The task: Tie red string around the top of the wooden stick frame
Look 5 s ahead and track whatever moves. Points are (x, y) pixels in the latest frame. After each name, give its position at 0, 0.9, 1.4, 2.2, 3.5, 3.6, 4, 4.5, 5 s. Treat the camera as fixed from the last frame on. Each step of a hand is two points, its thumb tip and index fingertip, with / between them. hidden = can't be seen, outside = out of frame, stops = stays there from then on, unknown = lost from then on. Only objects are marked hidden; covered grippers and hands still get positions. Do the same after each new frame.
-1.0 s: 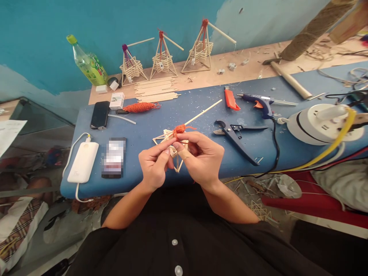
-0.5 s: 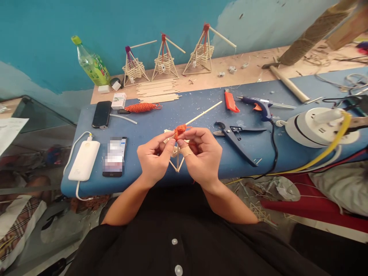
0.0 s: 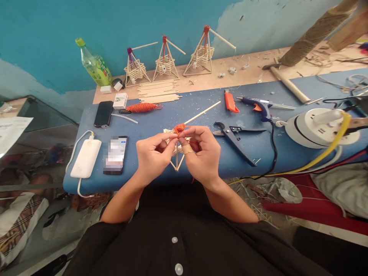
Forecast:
red string: (179, 130) (179, 131) (179, 130) (193, 136) stops
left hand: (176, 138)/(179, 138) (172, 115)/(174, 117) (171, 113)/(173, 116) unknown
right hand: (181, 139)/(183, 136) (182, 147)/(177, 151) (181, 147)/(175, 150) (202, 147)/(205, 141) stops

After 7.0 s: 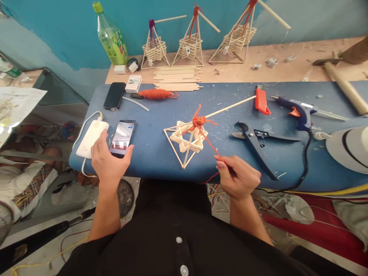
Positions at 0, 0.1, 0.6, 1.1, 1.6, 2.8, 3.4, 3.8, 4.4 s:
red string: (208, 141) (208, 141) (203, 146) (208, 148) (214, 148) (208, 147) (208, 148) (204, 156) (197, 167)
left hand: (130, 145)/(107, 129) (130, 145)/(106, 129) (146, 146)/(132, 129) (192, 128)/(202, 118) (191, 124)/(209, 120) (167, 125)/(173, 107) (135, 134)/(118, 113) (134, 135)/(115, 111) (205, 200)/(205, 197)
right hand: (217, 160)/(212, 159) (216, 161)/(212, 161) (211, 161)/(209, 167) (220, 166)/(216, 171) (223, 165)/(220, 173) (219, 163)/(220, 173) (216, 169)/(215, 176) (213, 188)/(211, 194) (192, 206)/(194, 209)

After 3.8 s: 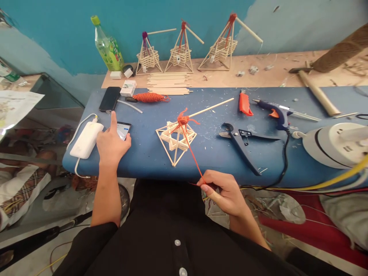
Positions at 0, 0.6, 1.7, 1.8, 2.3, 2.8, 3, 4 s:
red string: (192, 153) (185, 164) (182, 171) (191, 177) (188, 177) (185, 153) (183, 146) (182, 146)
left hand: (128, 136)/(110, 113) (191, 193)/(192, 191) (187, 185)/(189, 187) (190, 187)/(190, 187) (188, 178)/(192, 175) (202, 172)/(205, 175) (202, 174)/(203, 174) (181, 164)/(190, 157)
right hand: (200, 183)/(199, 188) (180, 200)/(183, 204) (230, 207)/(223, 204) (246, 204)/(241, 200) (215, 173)/(212, 170) (200, 179)/(199, 181) (198, 176)/(200, 179) (190, 168)/(188, 168)

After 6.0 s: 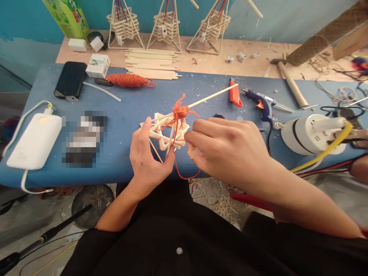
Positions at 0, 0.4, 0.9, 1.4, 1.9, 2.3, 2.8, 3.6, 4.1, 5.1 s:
right hand: (195, 136)/(197, 148) (191, 136)/(195, 147) (189, 135)/(191, 145) (189, 137)/(192, 146) (191, 139)/(193, 147) (189, 143)/(181, 147) (193, 147)/(185, 151) (198, 147)/(182, 148) (195, 145)/(178, 145) (190, 143)/(174, 146)

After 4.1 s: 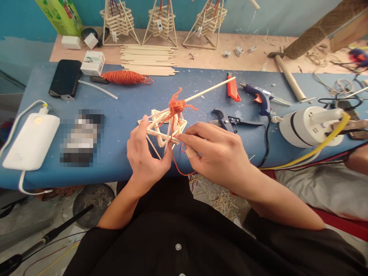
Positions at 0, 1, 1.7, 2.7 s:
right hand: (193, 140)/(176, 141) (188, 139)/(173, 142) (183, 136)/(175, 144) (181, 137)/(173, 147)

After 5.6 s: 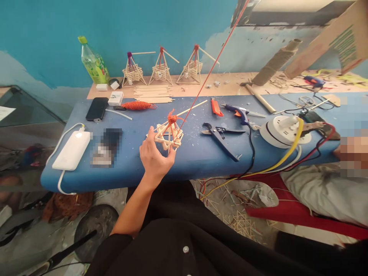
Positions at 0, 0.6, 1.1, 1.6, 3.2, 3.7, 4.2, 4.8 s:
red string: hidden (173, 124) (173, 130) (172, 126) hidden hidden hidden (180, 101)
left hand: (168, 146)/(152, 126) (171, 146)/(151, 127) (174, 145)/(152, 127) (170, 147)/(152, 127) (168, 146)/(162, 130) (168, 146)/(164, 129) stops

